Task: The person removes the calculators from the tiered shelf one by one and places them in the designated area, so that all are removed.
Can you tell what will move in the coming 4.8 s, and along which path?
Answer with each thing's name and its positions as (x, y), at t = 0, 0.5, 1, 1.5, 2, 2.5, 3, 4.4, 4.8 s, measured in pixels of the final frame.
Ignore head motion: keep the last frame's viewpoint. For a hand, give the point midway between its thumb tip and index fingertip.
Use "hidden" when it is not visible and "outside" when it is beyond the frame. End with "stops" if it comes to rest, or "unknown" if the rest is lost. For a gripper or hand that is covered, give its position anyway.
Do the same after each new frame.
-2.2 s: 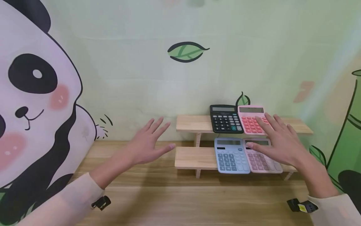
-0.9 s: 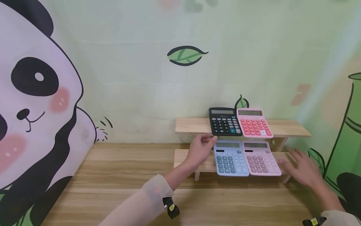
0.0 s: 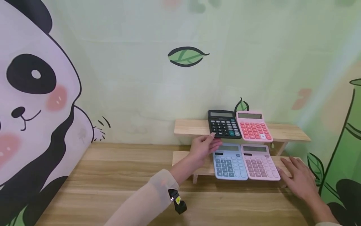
black calculator: (225, 124) (221, 129) (223, 128) (222, 131) (222, 132) (210, 131) (175, 127) (118, 152) (117, 156)
left hand: (211, 133) (208, 138) (210, 134) (210, 134) (211, 133) (200, 133) (168, 130) (113, 152) (111, 155)

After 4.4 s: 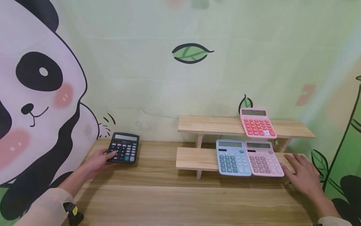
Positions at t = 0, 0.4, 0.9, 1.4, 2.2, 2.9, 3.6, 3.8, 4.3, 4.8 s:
black calculator: (124, 148) (123, 152) (122, 154) stops
left hand: (118, 148) (116, 151) (115, 153) (112, 154) (111, 154) (109, 152) (169, 132) (186, 127) (223, 123) (235, 124)

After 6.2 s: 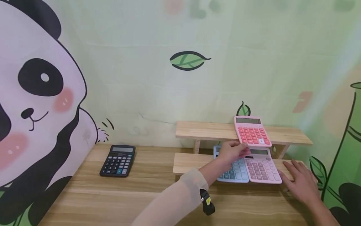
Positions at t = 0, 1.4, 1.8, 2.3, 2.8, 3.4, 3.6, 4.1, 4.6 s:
pink calculator with coral keys: (252, 131) (251, 136) (251, 136) (250, 138) (236, 143) (204, 144) (192, 141) (169, 134) (159, 138)
left hand: (239, 141) (240, 147) (238, 139) (237, 139) (223, 144) (193, 146) (183, 143) (161, 137) (151, 139)

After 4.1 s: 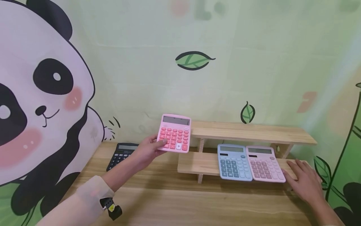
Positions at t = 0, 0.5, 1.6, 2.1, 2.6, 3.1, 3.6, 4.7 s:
pink calculator with coral keys: (174, 133) (164, 136) (152, 158) (153, 164) stops
left hand: (166, 135) (156, 137) (145, 157) (146, 163) (145, 161) (144, 159) (143, 161) (144, 163)

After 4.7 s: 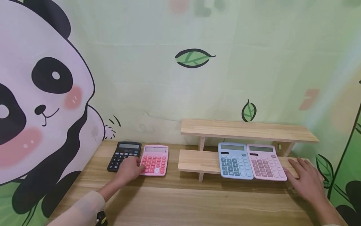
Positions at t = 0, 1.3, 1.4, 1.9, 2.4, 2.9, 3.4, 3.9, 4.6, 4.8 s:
left hand: (144, 162) (186, 175) (191, 178) (216, 175) (221, 171) (221, 170) (219, 171) (218, 171) (219, 165) (218, 165)

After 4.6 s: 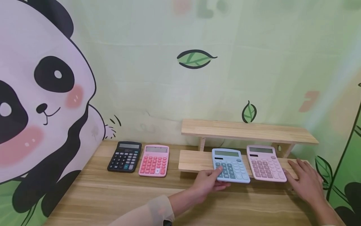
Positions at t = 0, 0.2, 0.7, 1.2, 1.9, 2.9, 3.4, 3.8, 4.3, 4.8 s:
light blue calculator: (230, 165) (230, 165) (230, 166) (224, 165) (173, 144) (116, 166) (112, 179) stops
left hand: (219, 166) (219, 165) (216, 165) (210, 163) (163, 143) (109, 164) (104, 176) stops

